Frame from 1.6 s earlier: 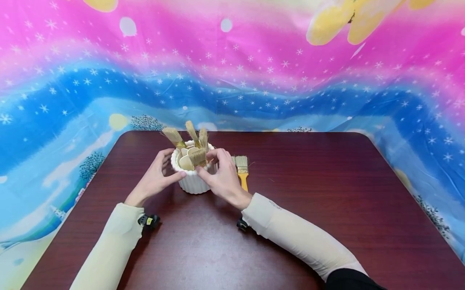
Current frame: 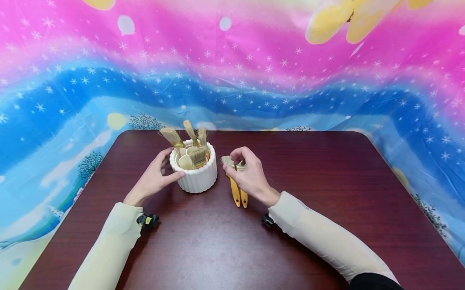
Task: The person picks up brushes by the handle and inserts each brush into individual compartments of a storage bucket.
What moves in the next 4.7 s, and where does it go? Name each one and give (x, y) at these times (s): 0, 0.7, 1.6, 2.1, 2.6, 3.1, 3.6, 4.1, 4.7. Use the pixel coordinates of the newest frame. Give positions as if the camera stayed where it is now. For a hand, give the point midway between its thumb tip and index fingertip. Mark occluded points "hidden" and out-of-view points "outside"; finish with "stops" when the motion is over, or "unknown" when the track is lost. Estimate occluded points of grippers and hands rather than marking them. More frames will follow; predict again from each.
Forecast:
yellow-handled paintbrush: (243, 188) (243, 188) (243, 188) (242, 177) (243, 177) (245, 177) (250, 175) stops
right hand: (230, 162) (241, 161) (243, 164) (243, 170) (244, 174) (246, 174) (251, 173) stops

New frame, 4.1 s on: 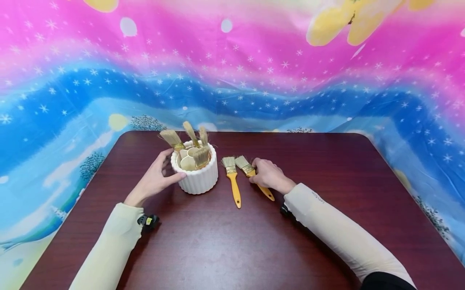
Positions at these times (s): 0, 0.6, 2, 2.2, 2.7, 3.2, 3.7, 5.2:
yellow-handled paintbrush: (252, 175) (254, 174) (254, 173) (254, 173) (253, 173) (254, 173) (255, 171) (252, 156)
right hand: (253, 173) (254, 174) (250, 173) (251, 173) (251, 172) (251, 172) (252, 168) (252, 153)

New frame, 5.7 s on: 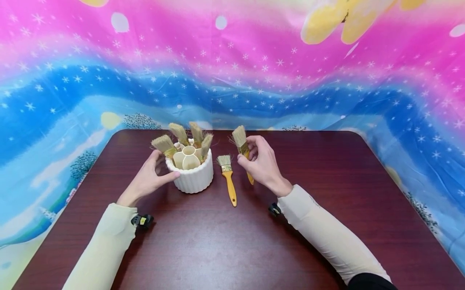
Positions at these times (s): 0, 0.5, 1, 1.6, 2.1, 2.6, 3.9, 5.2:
yellow-handled paintbrush: (245, 152) (242, 150) (236, 149) (231, 148) (228, 147) (224, 146) (218, 144) (207, 157)
right hand: (245, 149) (242, 148) (238, 148) (234, 147) (231, 147) (227, 144) (219, 143) (210, 155)

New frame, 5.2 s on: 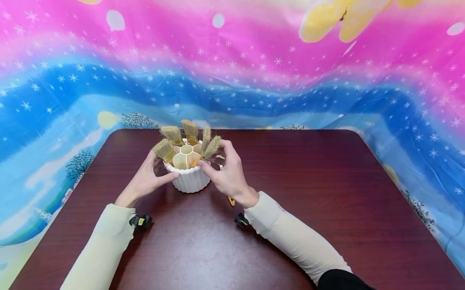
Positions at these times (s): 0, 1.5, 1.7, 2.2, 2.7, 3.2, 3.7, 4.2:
right hand: (207, 154) (199, 156) (199, 157) (200, 159) (203, 159) (208, 158) (215, 158) (223, 152)

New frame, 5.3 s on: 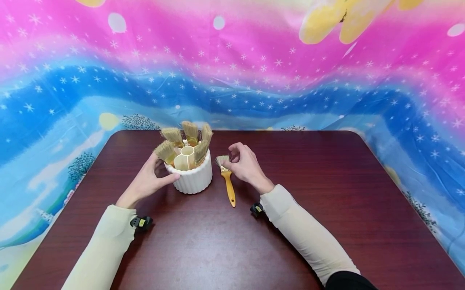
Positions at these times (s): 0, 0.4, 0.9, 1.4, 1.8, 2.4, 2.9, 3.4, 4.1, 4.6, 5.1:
yellow-handled paintbrush: (227, 177) (227, 177) (227, 178) (227, 177) (230, 175) (232, 173) (235, 173) (233, 171) (236, 166) (238, 157) (237, 150)
right hand: (228, 157) (227, 163) (226, 169) (227, 175) (231, 173) (230, 171) (233, 170) (233, 173) (234, 167) (236, 155) (237, 147)

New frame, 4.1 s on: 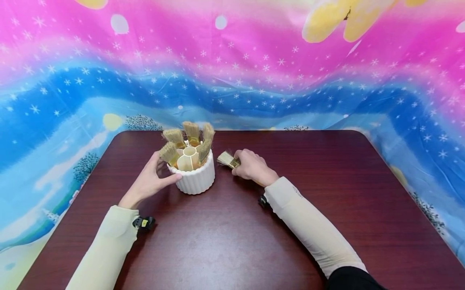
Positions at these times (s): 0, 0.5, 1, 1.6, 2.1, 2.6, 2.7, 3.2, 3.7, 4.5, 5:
yellow-handled paintbrush: (238, 167) (241, 157) (240, 151) (240, 147) (238, 147) (234, 148) (233, 149) (223, 153) (223, 154) (218, 157) (212, 160)
right hand: (237, 167) (239, 156) (239, 148) (240, 145) (239, 145) (234, 147) (233, 148) (226, 152) (226, 153) (225, 156) (217, 160)

